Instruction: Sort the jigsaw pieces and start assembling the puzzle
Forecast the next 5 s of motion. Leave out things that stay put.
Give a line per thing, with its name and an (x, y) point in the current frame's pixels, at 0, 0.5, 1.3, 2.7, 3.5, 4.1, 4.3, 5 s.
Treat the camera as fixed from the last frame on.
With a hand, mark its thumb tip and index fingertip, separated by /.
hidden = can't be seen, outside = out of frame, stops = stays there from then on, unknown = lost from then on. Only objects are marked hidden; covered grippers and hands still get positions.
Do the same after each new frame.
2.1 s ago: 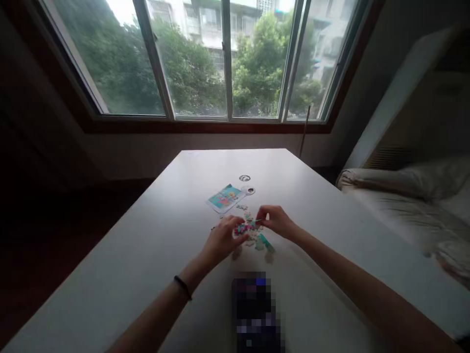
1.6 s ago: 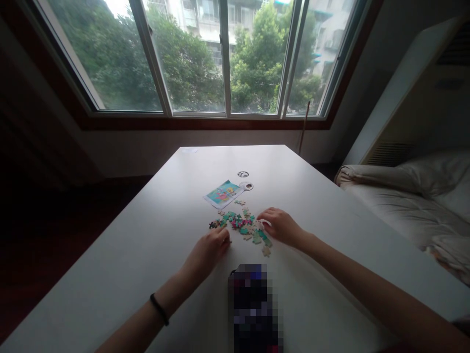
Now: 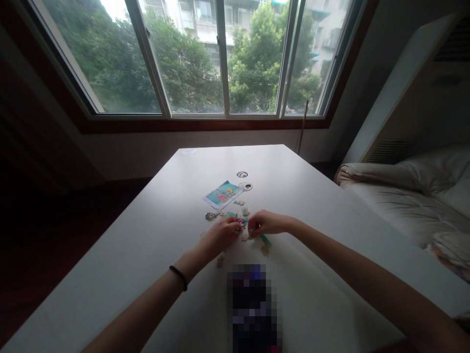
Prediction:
left hand: (235, 232)/(243, 230) (234, 230)/(240, 234) (243, 227)/(242, 229) (245, 217)/(241, 218) (251, 217)/(249, 226) (227, 235)/(215, 248) (227, 234)/(215, 239) (246, 224)/(243, 232)
right hand: (255, 238)/(252, 236) (255, 229)/(255, 226) (255, 220)/(254, 220) (248, 217)/(247, 219) (244, 214)/(243, 213) (258, 224)/(251, 225) (260, 233)/(252, 239) (247, 226)/(245, 224)

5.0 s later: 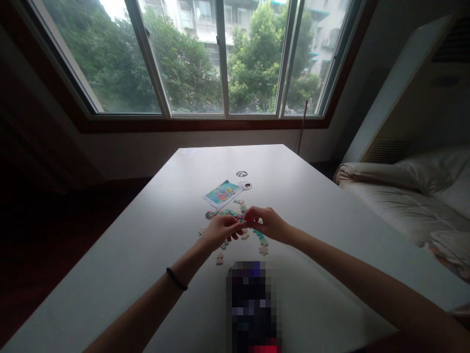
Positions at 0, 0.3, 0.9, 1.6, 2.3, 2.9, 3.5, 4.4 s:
pile of jigsaw pieces: (236, 224) (236, 224) (236, 224) (232, 226) (232, 231) (232, 231) (232, 231) (228, 241)
left hand: (246, 224)/(242, 231) (243, 219)/(240, 225) (233, 232)/(227, 242) (228, 232)/(228, 221) (234, 214)/(231, 219) (234, 213)/(235, 221) (212, 218)/(213, 208) (204, 222)/(204, 216)
right hand: (246, 225)/(245, 223) (242, 222)/(244, 219) (250, 232)/(248, 231) (243, 231)/(238, 217) (239, 211)/(239, 207) (236, 215)/(238, 215) (242, 207)/(240, 205) (222, 228)/(216, 221)

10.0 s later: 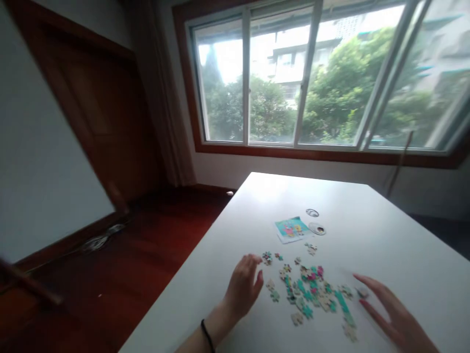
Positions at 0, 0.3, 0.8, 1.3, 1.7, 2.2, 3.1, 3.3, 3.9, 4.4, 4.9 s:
pile of jigsaw pieces: (310, 289) (310, 289) (304, 279) (291, 266) (269, 252) (265, 252) (256, 249) stops
left hand: (258, 275)/(265, 269) (274, 258)/(278, 253) (267, 261)/(270, 243) (300, 289)/(312, 278) (293, 280)/(304, 264) (322, 289)/(335, 279) (326, 286)/(320, 263) (320, 281)/(312, 257) (324, 287)/(321, 263) unknown

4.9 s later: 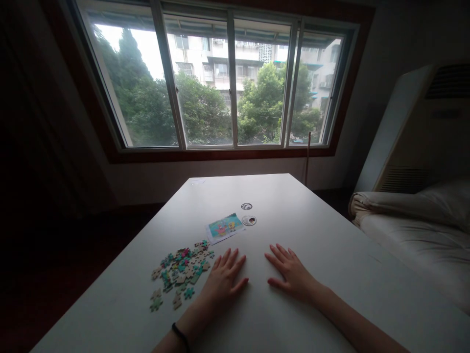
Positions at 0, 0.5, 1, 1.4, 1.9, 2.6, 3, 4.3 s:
colorful puzzle picture sheet: (225, 227) (225, 227) (224, 227) (240, 225) stops
pile of jigsaw pieces: (181, 271) (181, 271) (181, 271) (181, 271) (187, 273) (238, 275) (238, 272) (227, 263)

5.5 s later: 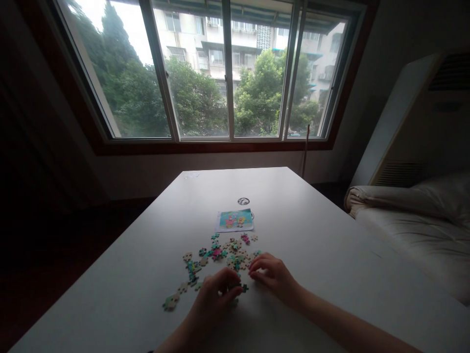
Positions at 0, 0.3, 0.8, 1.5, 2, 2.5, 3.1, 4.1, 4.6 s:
pile of jigsaw pieces: (222, 262) (222, 262) (222, 262) (222, 262) (222, 262) (222, 262) (222, 262) (222, 262) (232, 265)
left hand: (239, 288)/(238, 289) (240, 292)/(242, 294) (243, 294)/(240, 298) (248, 289)/(240, 294) (247, 285)/(240, 294) (242, 285)/(238, 294) (242, 278)/(238, 292) (236, 292)/(234, 301) (215, 265)/(222, 245)
right hand: (249, 277)/(251, 279) (248, 290)/(252, 293) (255, 294)/(258, 298) (258, 288)/(259, 289) (257, 286)/(258, 288) (252, 286)/(253, 290) (256, 286)/(253, 290) (255, 290)/(252, 289) (248, 295)/(238, 271)

